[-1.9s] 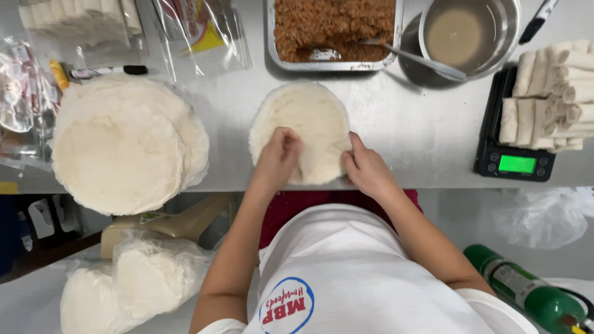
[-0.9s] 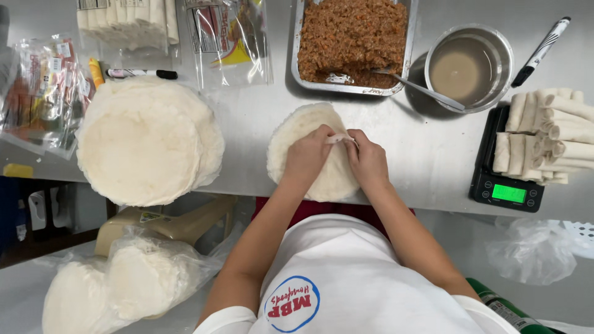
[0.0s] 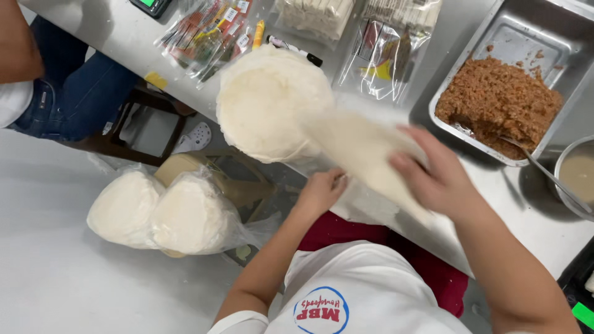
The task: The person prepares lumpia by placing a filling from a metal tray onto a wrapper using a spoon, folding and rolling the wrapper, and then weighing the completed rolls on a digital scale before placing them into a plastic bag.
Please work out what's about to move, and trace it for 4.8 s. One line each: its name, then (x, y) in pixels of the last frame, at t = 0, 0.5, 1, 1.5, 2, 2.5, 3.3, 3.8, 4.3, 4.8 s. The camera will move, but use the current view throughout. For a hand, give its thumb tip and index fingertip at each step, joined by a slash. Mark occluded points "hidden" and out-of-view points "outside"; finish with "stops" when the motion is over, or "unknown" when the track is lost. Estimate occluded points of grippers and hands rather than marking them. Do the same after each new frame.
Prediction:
metal fork: (543, 171) (534, 163) (545, 156) (524, 148) (495, 190) (446, 241) (533, 177) stops
thin lumpia wrapper: (357, 199) (417, 210) (447, 205) (425, 196) (418, 198) (420, 197) (429, 185) (430, 189) (444, 191) (434, 187)
small bunch of lumpia wrappers: (367, 156) (260, 121) stops
left hand: (346, 184)/(346, 179) (421, 204)/(427, 199) (448, 180)/(435, 176) (420, 229)/(421, 222) (392, 237)/(392, 228) (388, 231)/(390, 228) (409, 210)/(411, 199) (395, 191)/(392, 187) (425, 213)/(435, 217) (417, 206)/(438, 189)
right hand: (396, 164)/(396, 135) (528, 179)/(543, 165) (554, 180)/(537, 164) (530, 165)/(510, 153) (519, 218)/(497, 210) (470, 274)/(452, 252) (419, 217)/(418, 202) (404, 208)/(404, 199) (420, 225)/(431, 200) (416, 216)/(430, 195)

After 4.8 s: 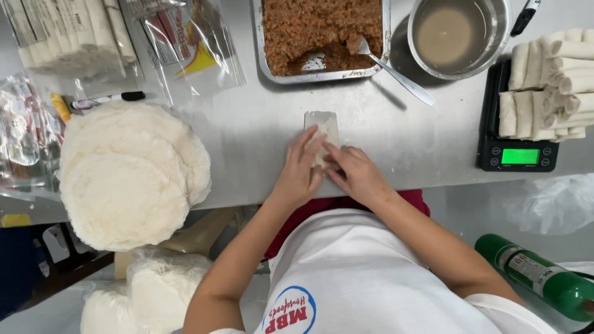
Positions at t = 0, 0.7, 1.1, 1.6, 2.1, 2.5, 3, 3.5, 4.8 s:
thin lumpia wrapper: (322, 139) (320, 138) (332, 166) (330, 161) (329, 157) (329, 155) (334, 148) (337, 165) hidden
left hand: (319, 168)/(325, 140) (313, 164)/(323, 158) (331, 195)/(335, 190) (330, 191)/(328, 183) (325, 179)/(321, 172) (327, 164)/(323, 159) (322, 152)/(323, 145) (334, 180)/(334, 161) (234, 184)/(213, 183)
right hand: (327, 174)/(322, 151) (468, 108)/(438, 75) (336, 176)/(320, 135) (343, 191)/(338, 185) (336, 175)/(334, 168) (333, 169)/(333, 160) (345, 152)/(346, 147) (346, 172)/(341, 160) (449, 143)/(436, 141)

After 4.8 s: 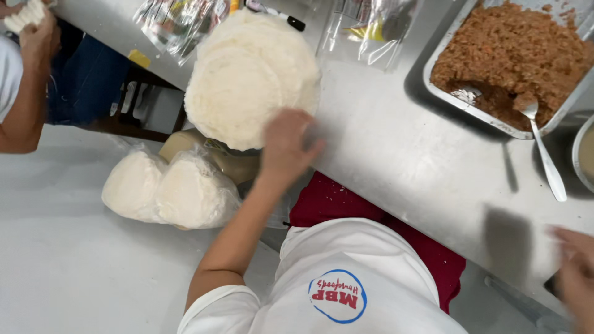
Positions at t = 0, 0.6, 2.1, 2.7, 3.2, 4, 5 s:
small bunch of lumpia wrappers: (237, 100) (248, 91) (405, 160) (403, 176) (379, 185) (398, 157) (397, 162)
left hand: (324, 145)/(310, 133) (278, 115)/(275, 116) (420, 220)/(427, 188) (411, 183)/(427, 179) (360, 145)/(365, 139) (419, 217)/(419, 201) (417, 183)/(415, 165)
right hand: (528, 245)/(517, 234) (420, 238)/(411, 228) (419, 210)/(429, 198) (437, 217)/(436, 201) (430, 198)/(428, 184) (422, 214)/(433, 195) (431, 192)/(437, 184)

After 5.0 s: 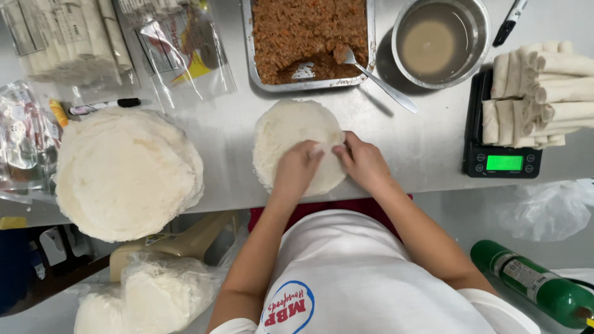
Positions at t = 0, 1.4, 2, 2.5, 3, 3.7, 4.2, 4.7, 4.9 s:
metal fork: (380, 83) (380, 83) (380, 83) (380, 83) (377, 61) (349, 121) (345, 152) (329, 153) (336, 170)
small bunch of lumpia wrappers: (300, 147) (319, 162) (366, 150) (163, 159) stops
thin lumpia wrapper: hidden (309, 159) (263, 167) (232, 233) (324, 145) (306, 129) (308, 128) (305, 139) (302, 141)
left hand: (321, 157)/(312, 142) (317, 160)/(310, 139) (221, 162)/(226, 166) (235, 237)/(234, 222) (282, 132)/(270, 121) (307, 180)/(302, 167) (305, 175)/(305, 172) (307, 191)/(302, 189) (304, 189)/(303, 188)
right hand: (338, 155)/(340, 143) (345, 142)/(338, 130) (404, 132)/(401, 132) (247, 117)/(231, 115) (404, 81)/(385, 70) (376, 136)/(352, 129) (363, 165)/(348, 155) (355, 169)/(335, 156) (355, 177)/(340, 170)

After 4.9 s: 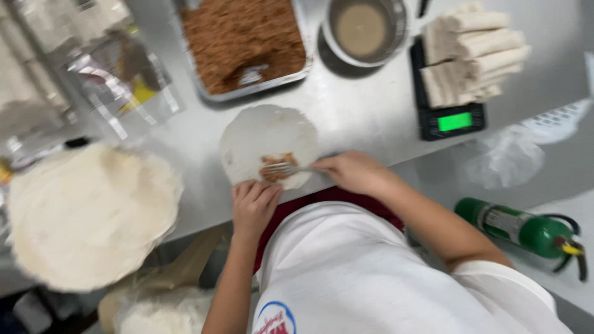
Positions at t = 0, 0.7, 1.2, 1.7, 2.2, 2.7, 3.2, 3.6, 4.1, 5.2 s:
metal fork: (306, 169) (296, 165) (313, 57) (327, 67) stops
thin lumpia wrapper: (268, 148) (270, 150) (273, 133) (264, 139) (266, 135) (271, 129) (266, 135) (273, 146) (290, 170) (282, 158)
left hand: (281, 195)/(280, 194) (283, 195)/(281, 195) (265, 153)/(264, 149) (267, 179)/(264, 173) (248, 177)/(251, 173) (281, 160)/(286, 145) (278, 167)/(277, 155) (277, 176)/(284, 163) (305, 202)/(301, 189) (282, 177)/(279, 167)
right hand: (326, 172)/(310, 168) (316, 165)/(298, 162) (315, 85)/(308, 77) (282, 172)/(281, 168) (262, 169)/(248, 157) (295, 156)/(294, 152) (399, 79)/(374, 60) (410, 93)/(379, 78) (301, 181)/(280, 147) (299, 173)/(291, 163)

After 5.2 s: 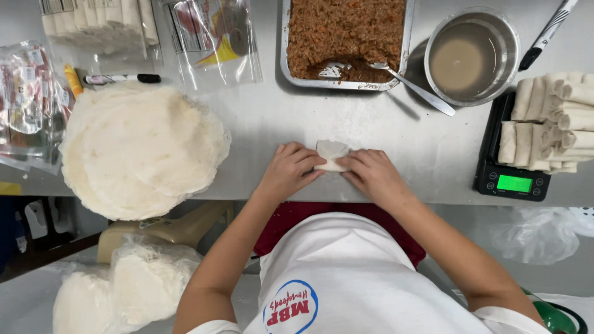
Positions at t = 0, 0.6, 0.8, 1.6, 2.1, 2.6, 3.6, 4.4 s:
metal fork: (413, 87) (413, 87) (413, 87) (411, 90) (440, 48) (399, 85) (373, 53) (376, 63)
metal tray of filling: (346, 37) (346, 37) (346, 37) (346, 37) outside (340, 15) (366, 3) (361, 11)
thin lumpia wrapper: (331, 158) (334, 143) (358, 171) hidden hidden hidden hidden hidden
left hand: (325, 176)/(326, 166) (329, 160)/(332, 144) (354, 178)/(349, 171) (252, 64)/(264, 62) (257, 52)/(271, 37) (261, 98)/(266, 64) (248, 91)/(266, 51) (245, 103)/(262, 58)
right hand: (342, 178)/(338, 166) (341, 155)/(337, 142) (364, 185)/(358, 167) (437, 122)/(439, 100) (462, 95)/(447, 70) (411, 129)/(405, 93) (409, 66)/(387, 52) (399, 71)/(384, 69)

